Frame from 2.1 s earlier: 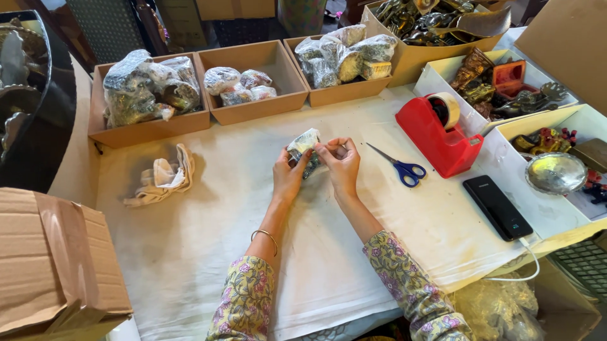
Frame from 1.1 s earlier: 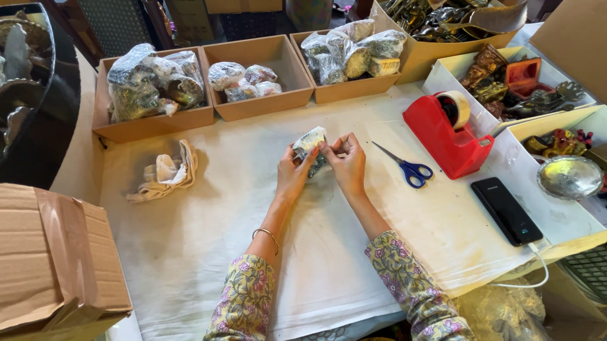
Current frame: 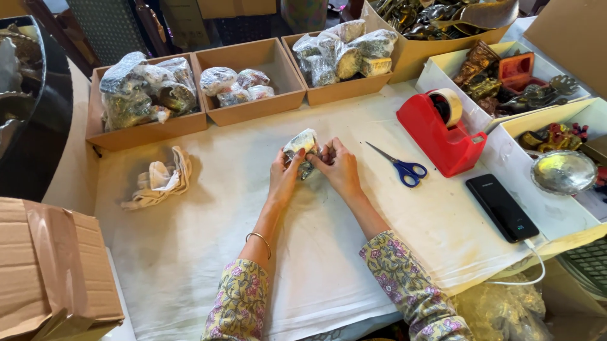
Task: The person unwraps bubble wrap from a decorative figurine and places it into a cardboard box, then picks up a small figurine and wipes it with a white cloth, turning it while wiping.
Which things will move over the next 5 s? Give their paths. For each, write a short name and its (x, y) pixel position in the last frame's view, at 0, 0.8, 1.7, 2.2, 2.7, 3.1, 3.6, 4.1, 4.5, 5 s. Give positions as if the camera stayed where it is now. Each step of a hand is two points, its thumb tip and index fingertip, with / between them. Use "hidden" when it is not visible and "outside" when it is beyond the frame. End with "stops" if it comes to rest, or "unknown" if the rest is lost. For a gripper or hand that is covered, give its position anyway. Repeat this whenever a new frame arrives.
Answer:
bubble-wrapped figurine: (302, 151) (304, 150) (312, 139) (310, 144) (308, 143) (309, 142) (309, 142) (310, 146) (310, 149) (306, 154)
left hand: (302, 151)/(300, 145) (301, 150)/(300, 144) (321, 170)/(324, 141) (303, 152)/(304, 144) (301, 150)/(301, 143) (303, 151)/(297, 140) (308, 156)/(291, 140) (299, 152)/(293, 139) (297, 154)/(294, 143) (282, 152)/(281, 145)
right hand: (308, 156)/(327, 157) (310, 163)/(324, 155) (332, 143)/(326, 145) (330, 145)/(323, 146) (327, 145)/(321, 143) (328, 144)/(322, 141) (328, 145)/(324, 141) (331, 145)/(325, 144) (333, 144)/(329, 142) (339, 139)/(329, 142)

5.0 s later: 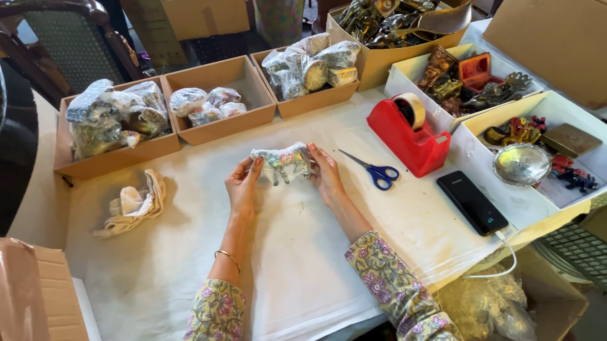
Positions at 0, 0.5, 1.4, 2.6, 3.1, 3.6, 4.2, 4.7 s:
bubble-wrapped figurine: (283, 162) (269, 155) (226, 134) (122, 115) (132, 114) (134, 103) (6, 64) (72, 125)
left hand: (258, 162)/(258, 155) (244, 159)/(246, 159) (207, 156)/(201, 149) (119, 126)/(95, 117) (137, 134)/(122, 122) (168, 124)/(157, 104) (40, 87)/outside (84, 136)/(66, 152)
right hand: (313, 146)/(304, 149) (313, 148)/(301, 151) (307, 153)/(298, 155) (284, 176)/(287, 167) (285, 176)/(288, 168) stops

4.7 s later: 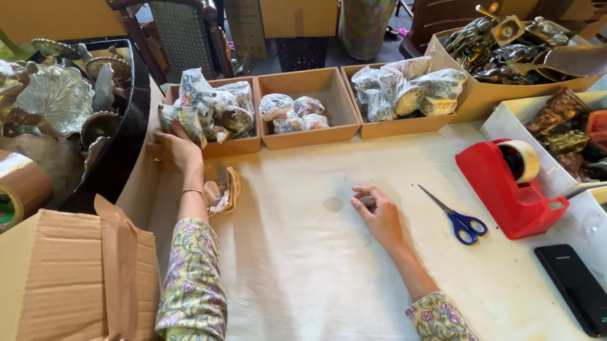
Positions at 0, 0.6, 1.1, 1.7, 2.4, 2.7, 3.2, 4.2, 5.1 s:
bubble-wrapped figurine: (180, 123) (172, 113) (167, 113) (171, 109) (208, 76) (225, 92) stops
left hand: (175, 121)/(157, 133) (187, 123)/(163, 115) (181, 116)/(167, 123) (168, 132)/(165, 110) (223, 96)/(224, 73) (243, 100)/(229, 67) (363, 206)/(342, 179) (368, 256)/(359, 228) (366, 254)/(361, 233)
right hand: (354, 201)/(355, 189) (355, 202)/(357, 191) (357, 201)/(358, 190) (357, 202)/(359, 192) (358, 202)/(358, 193) (358, 203)/(360, 193) (377, 194)/(378, 185) (360, 207)/(358, 200) outside

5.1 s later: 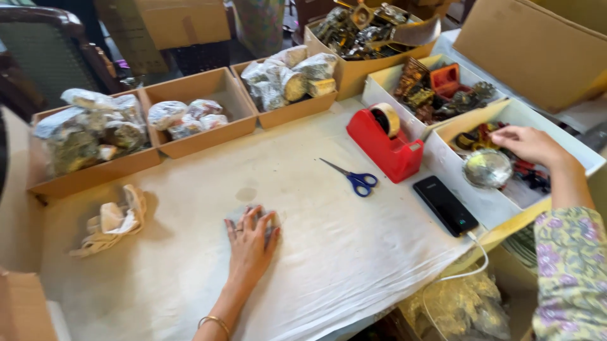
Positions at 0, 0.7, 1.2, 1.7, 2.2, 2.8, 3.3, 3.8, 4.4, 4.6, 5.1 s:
white cloth: (114, 222) (114, 222) (114, 222) (114, 222) (114, 222) (114, 222) (108, 219) (153, 208) (302, 154) (295, 163) (254, 180)
small black and red elephant figurine: (536, 180) (536, 180) (526, 172) (516, 165) (321, 168) (259, 193) (259, 193) (259, 193) (259, 193) (257, 194) (250, 197)
left hand: (277, 231)/(270, 214) (271, 234)/(265, 216) (270, 233)/(265, 214) (271, 232)/(264, 214) (261, 217)/(249, 202) (237, 213)/(225, 201) (152, 218)/(127, 203) (164, 212)/(150, 205) (261, 196)/(232, 173) (263, 203)/(244, 183) (259, 199)/(248, 185)
right hand: (493, 145)/(494, 138) (531, 161)/(531, 157) (527, 159)/(532, 160) (510, 179)/(525, 160) (313, 182)/(315, 163) (275, 175)/(282, 158) (261, 196)/(266, 166) (263, 193)/(270, 163) (307, 160)/(307, 153) (295, 184)/(299, 166) (271, 194)/(264, 179)

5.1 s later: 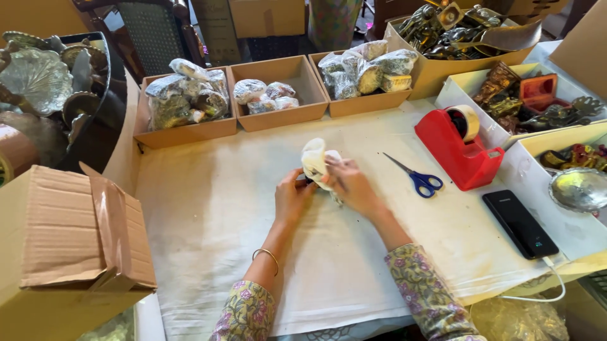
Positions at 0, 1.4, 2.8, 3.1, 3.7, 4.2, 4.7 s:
white cloth: (319, 162) (356, 196) (325, 180) (340, 179) (332, 184) (328, 181) (328, 178)
small black and red elephant figurine: (310, 179) (324, 181) (311, 183) (319, 180) (314, 182) stops
right hand: (329, 180)/(325, 164) (352, 185)/(359, 175) (327, 189)/(316, 178) (345, 184)/(336, 178) (337, 189)/(323, 176) stops

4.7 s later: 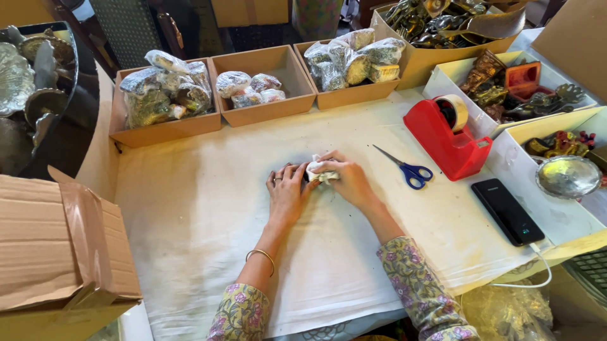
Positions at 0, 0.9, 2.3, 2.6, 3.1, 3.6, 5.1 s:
white cloth: (322, 170) (336, 158) (338, 163) (328, 170) (329, 172) (329, 176) (332, 172)
left hand: (317, 182)/(305, 165) (313, 182)/(312, 158) (313, 181)/(304, 157) (313, 180)/(309, 162) (311, 177)/(308, 164) (311, 179)/(309, 165) (303, 170)/(300, 158)
right hand: (328, 179)/(314, 170) (342, 170)/(330, 153) (337, 155)/(334, 148) (326, 167)/(324, 160) (323, 166)/(327, 165) (319, 173)/(323, 164) (328, 168)/(328, 159)

